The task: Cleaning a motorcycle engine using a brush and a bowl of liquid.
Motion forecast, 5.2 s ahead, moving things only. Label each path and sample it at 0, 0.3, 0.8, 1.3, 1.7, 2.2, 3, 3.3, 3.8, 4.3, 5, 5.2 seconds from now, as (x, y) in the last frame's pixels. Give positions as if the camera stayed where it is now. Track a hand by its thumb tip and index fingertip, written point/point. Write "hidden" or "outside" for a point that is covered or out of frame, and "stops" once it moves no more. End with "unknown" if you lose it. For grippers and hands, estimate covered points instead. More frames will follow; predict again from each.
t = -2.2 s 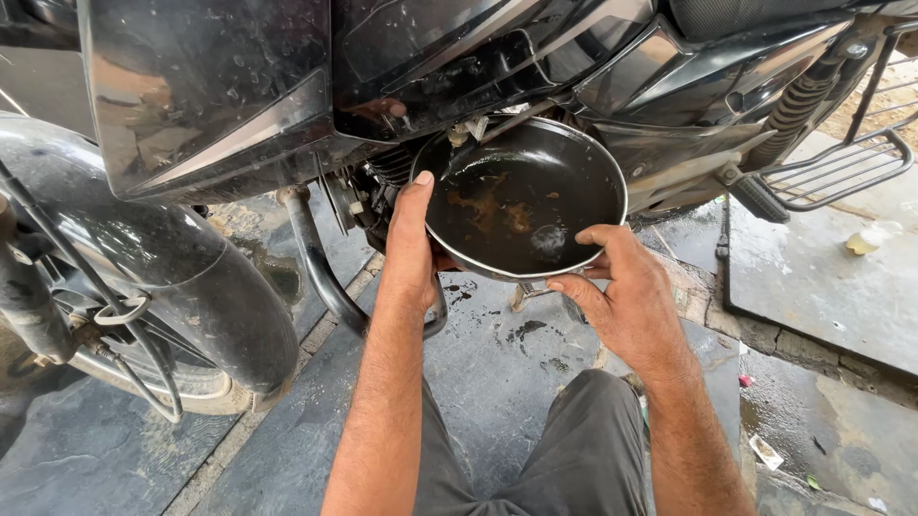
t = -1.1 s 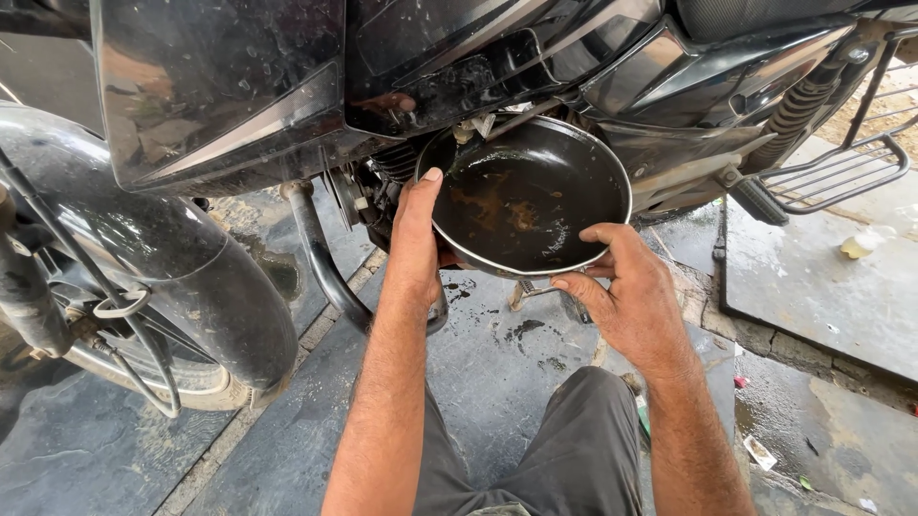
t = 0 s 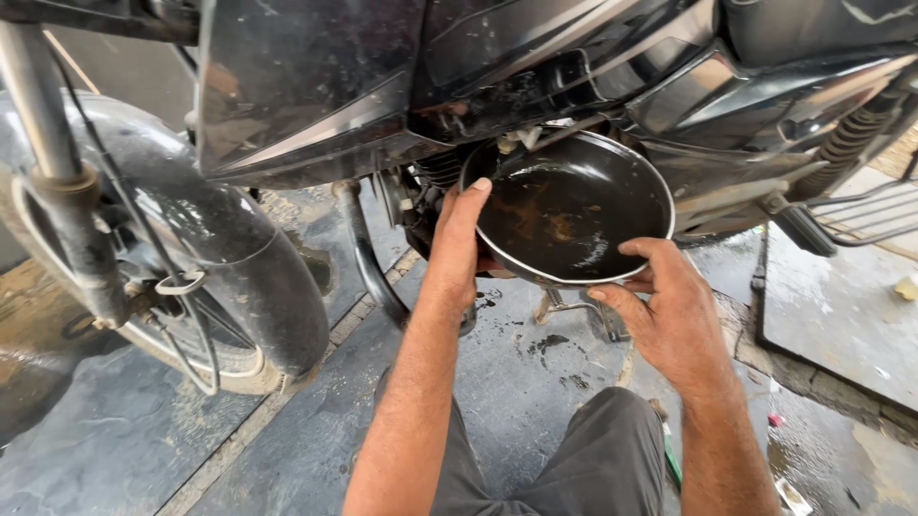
black metal bowl with silver rim: (568, 208) (574, 211) (577, 199) (567, 213) (563, 209) (564, 210) (568, 212) (564, 210) (547, 222) stops
right hand: (593, 291)/(625, 249) (597, 291)/(627, 247) (614, 264)/(639, 236) (590, 293)/(620, 251) (587, 292)/(619, 250) (589, 294)/(618, 252) (603, 298)/(627, 234) (635, 279)/(648, 224) (515, 153)/(547, 144) (516, 140)/(527, 145) (511, 137)/(522, 166) (515, 133)/(516, 159)

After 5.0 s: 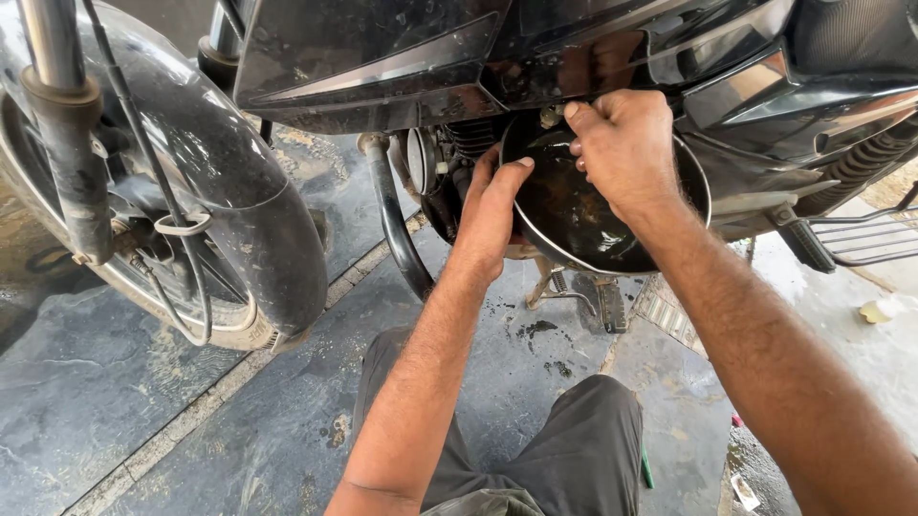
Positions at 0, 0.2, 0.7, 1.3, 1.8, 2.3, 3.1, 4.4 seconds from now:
right hand: (571, 106)/(576, 140) (575, 102)/(570, 131) (617, 135)/(638, 108) (617, 140)/(640, 98) (594, 123)/(599, 95) (607, 111)/(600, 97) (607, 117)/(598, 111) (601, 111)/(593, 103)

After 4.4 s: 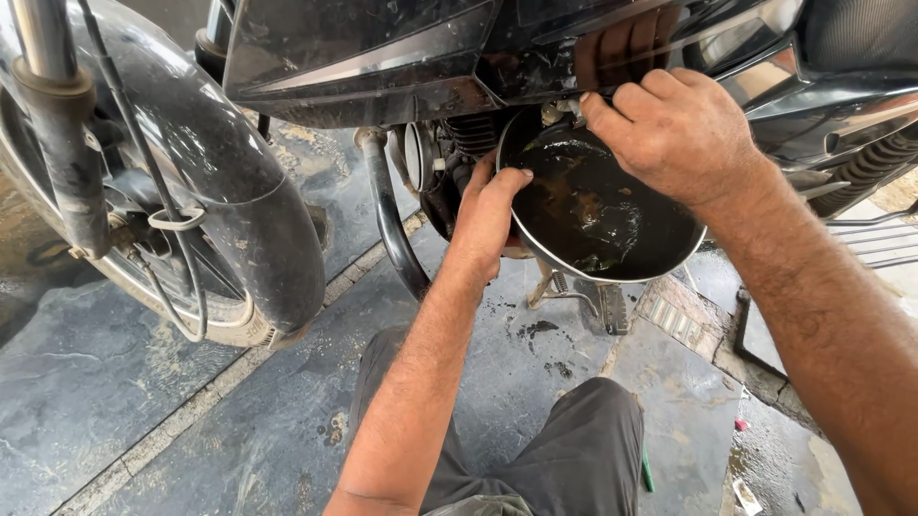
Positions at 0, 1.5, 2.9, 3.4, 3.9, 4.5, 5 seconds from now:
right hand: (601, 110)/(593, 101) (585, 116)/(600, 104) (597, 102)/(614, 111) (585, 123)/(604, 104) stops

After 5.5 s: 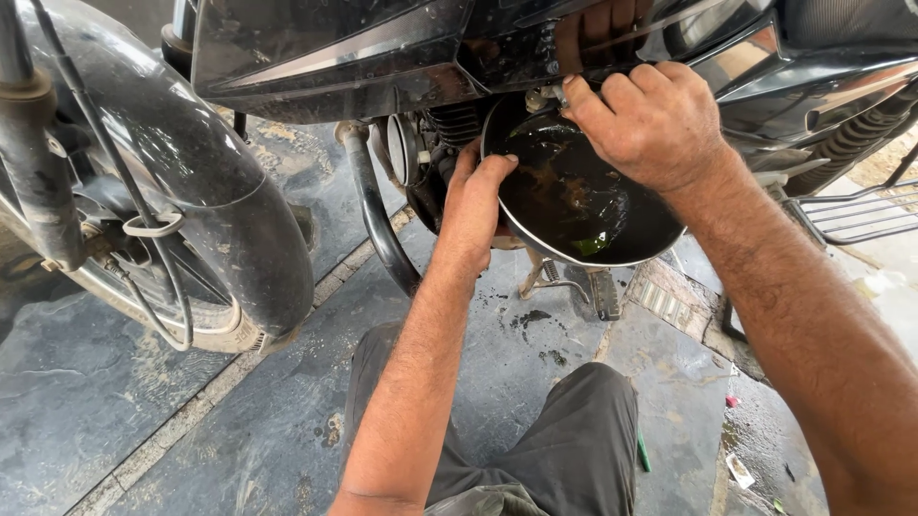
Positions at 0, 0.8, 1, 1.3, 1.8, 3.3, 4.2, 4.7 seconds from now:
grey rubber fuel hose: hidden hidden hidden hidden hidden hidden (602, 90) (583, 107)
right hand: (562, 107)/(579, 84) (556, 119)/(597, 111) (554, 104)/(589, 117) (567, 97)/(586, 108) (580, 99)/(577, 78) (561, 106)/(587, 107) (632, 125)/(643, 96) (579, 122)/(596, 109)

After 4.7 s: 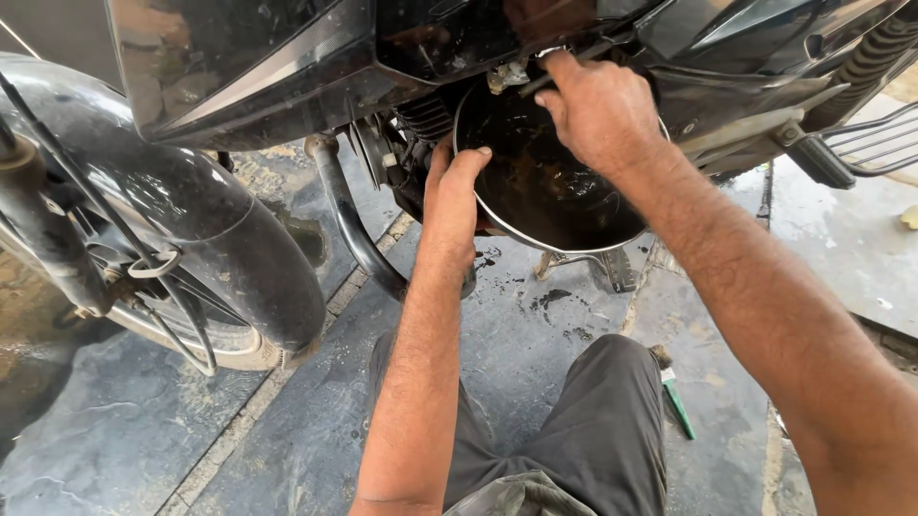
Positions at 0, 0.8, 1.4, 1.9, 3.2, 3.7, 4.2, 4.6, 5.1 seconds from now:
black metal bowl with silver rim: (559, 169) (569, 164) (571, 171) (569, 175) (559, 175) (584, 199) (628, 299) (592, 357) (561, 354)
green-handled paintbrush: (671, 388) (671, 388) (671, 388) (671, 388) (671, 388) (671, 388) (656, 379) (652, 377) (667, 377)
grey rubber fuel hose: (542, 82) (552, 83) (548, 61) (547, 68) hidden hidden hidden hidden hidden
left hand: (480, 153)/(465, 131) (493, 158)/(485, 139) (497, 159)/(480, 143) (496, 163)/(480, 143) (491, 164)/(488, 149) (508, 185)/(508, 161) (557, 272)/(561, 243) (525, 333)/(528, 302) (503, 337)/(510, 303)
right hand: (540, 98)/(556, 81) (558, 80)/(573, 70) (572, 47)/(568, 41) (559, 56)/(557, 50) (539, 64)/(530, 65) (767, 167)/(762, 156) (729, 343)/(729, 329) (661, 413)/(670, 404) (682, 396)/(686, 401)

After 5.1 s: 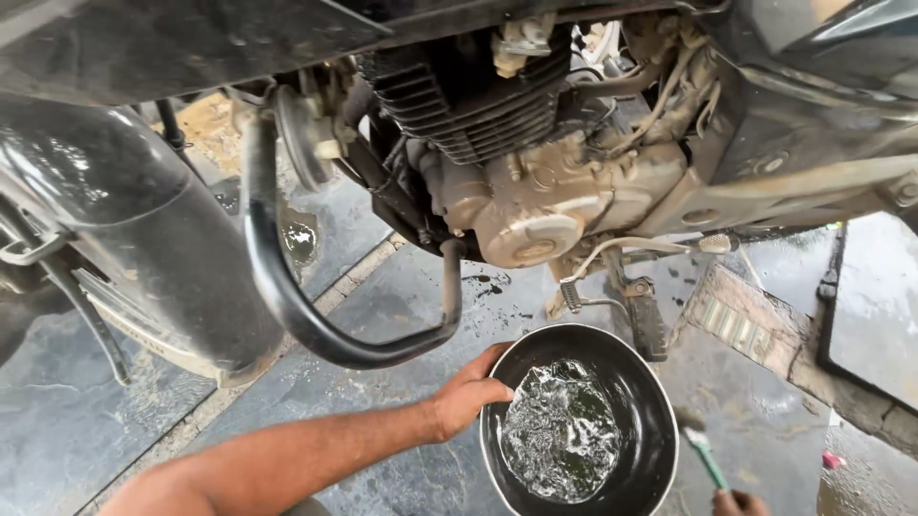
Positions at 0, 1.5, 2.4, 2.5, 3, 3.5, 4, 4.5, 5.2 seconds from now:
black metal bowl with silver rim: (578, 426) (538, 355) (538, 349) (537, 350) (532, 365) (545, 372) (539, 389) (535, 387) (525, 379)
green-handled paintbrush: (704, 451) (568, 369) (500, 184) (399, 143) (410, 163) (380, 119) (448, 152) (393, 137) (451, 198)
left hand: (508, 391)/(525, 347) (479, 346)/(485, 343) (473, 339)/(481, 319) (473, 341)/(480, 319) (472, 345)/(479, 308) (482, 353)/(488, 320) (477, 362)/(489, 321) (468, 365)/(479, 319) (464, 364)/(473, 321)
right hand: (720, 481)/(725, 487) (559, 373)/(557, 358) (487, 165)/(489, 128) (412, 109)/(388, 81) (412, 98)/(393, 87) (386, 53)/(377, 40) (463, 112)/(454, 79) (401, 108)/(379, 84) (447, 182)/(436, 172)

